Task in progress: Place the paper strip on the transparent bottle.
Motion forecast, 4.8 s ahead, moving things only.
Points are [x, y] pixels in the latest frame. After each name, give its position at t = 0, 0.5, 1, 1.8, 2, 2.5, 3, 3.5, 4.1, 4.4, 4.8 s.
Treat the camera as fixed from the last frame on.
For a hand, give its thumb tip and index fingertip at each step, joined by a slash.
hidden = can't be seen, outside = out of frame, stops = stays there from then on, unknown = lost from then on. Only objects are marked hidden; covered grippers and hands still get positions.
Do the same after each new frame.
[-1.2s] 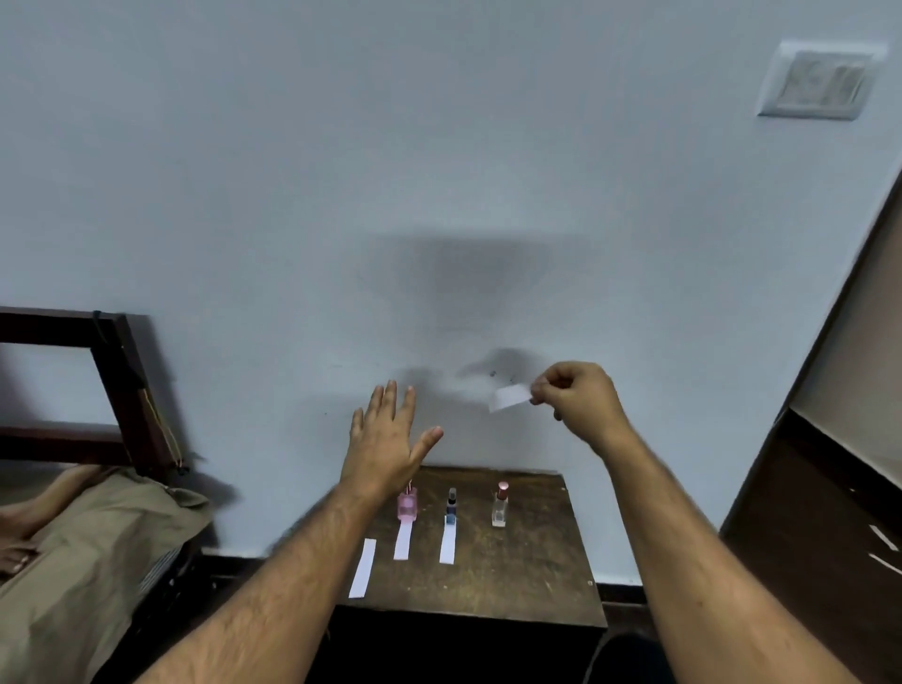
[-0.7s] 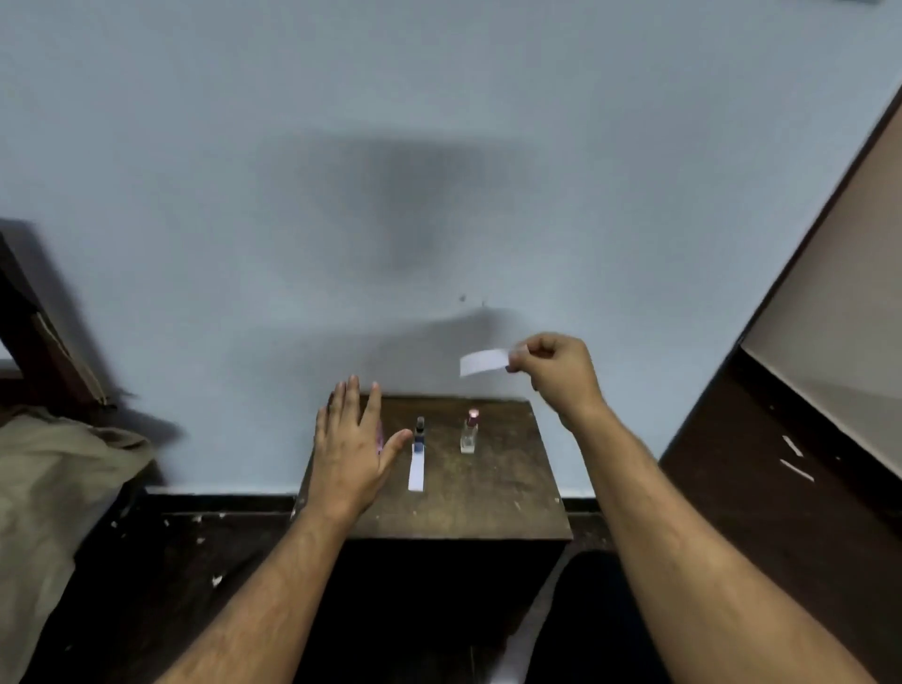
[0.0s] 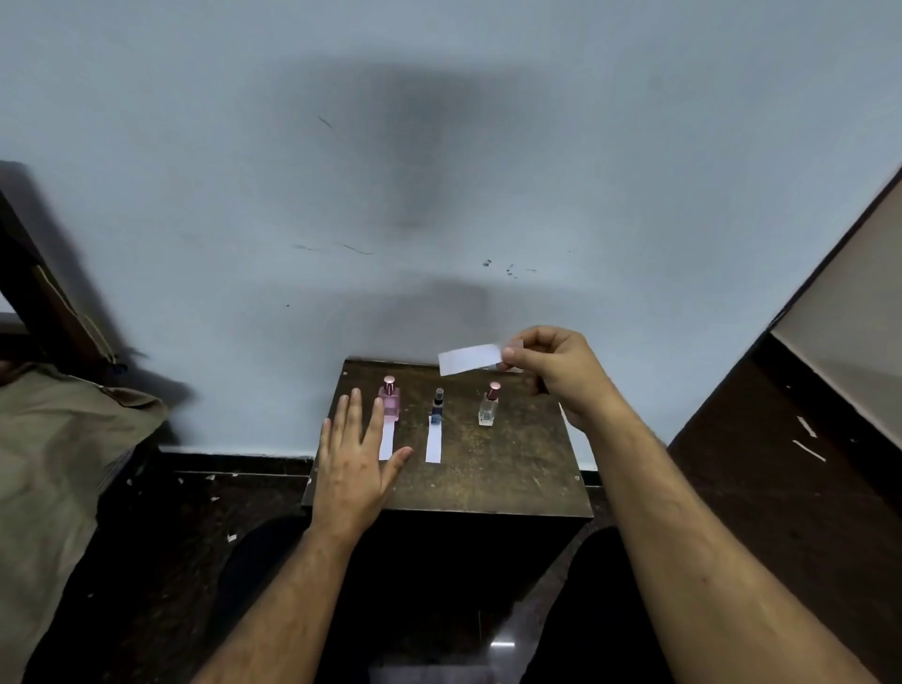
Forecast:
white paper strip: [471, 358] [464, 343] [471, 355] [491, 359] [482, 407] [490, 433] [489, 432] [474, 439] [475, 445] [478, 443] [483, 438]
left hand: [408, 440]/[375, 403] [406, 442]/[373, 402] [406, 446]/[375, 406] [408, 447]/[377, 408] [406, 443]/[380, 414] [440, 415]/[443, 419] [489, 420]/[490, 420] [471, 426]/[472, 431] [471, 433]/[471, 437] [473, 431]/[474, 435] [479, 422]/[477, 428]
right hand: [503, 355]/[509, 354] [498, 342]/[502, 340] [501, 351]/[507, 348] [511, 370]/[512, 370] [505, 394]/[503, 397] [500, 415]/[497, 411] [497, 419]/[495, 408] [517, 411]/[517, 402] [493, 418]/[497, 390] [489, 415]/[487, 400] [498, 403]/[498, 390]

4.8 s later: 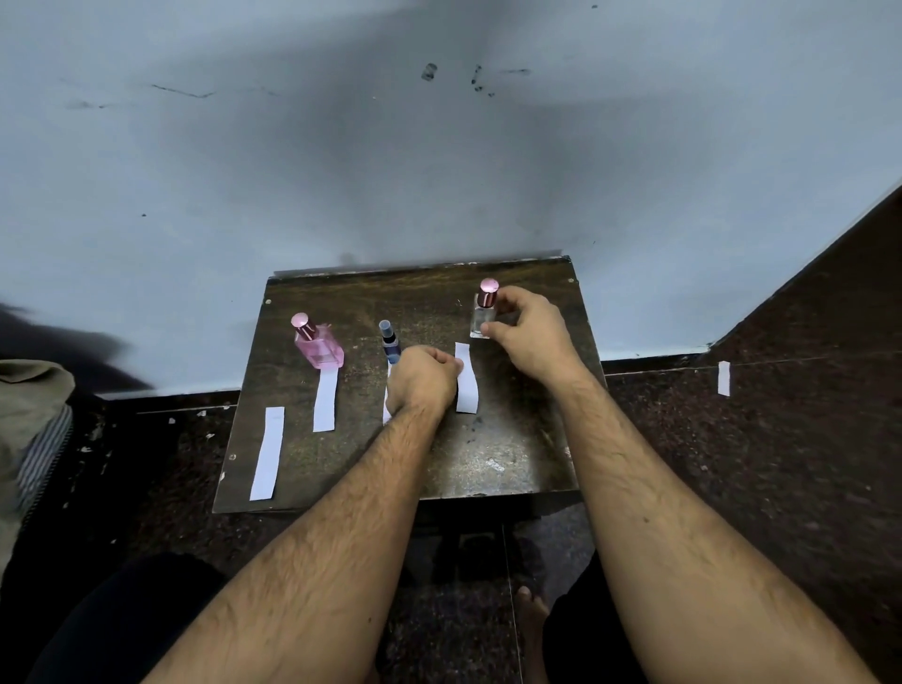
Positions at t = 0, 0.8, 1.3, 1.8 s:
transparent bottle with pink cap: [483, 310] [472, 323] stops
right hand: [483, 326]/[482, 304] [472, 342]/[468, 322] stops

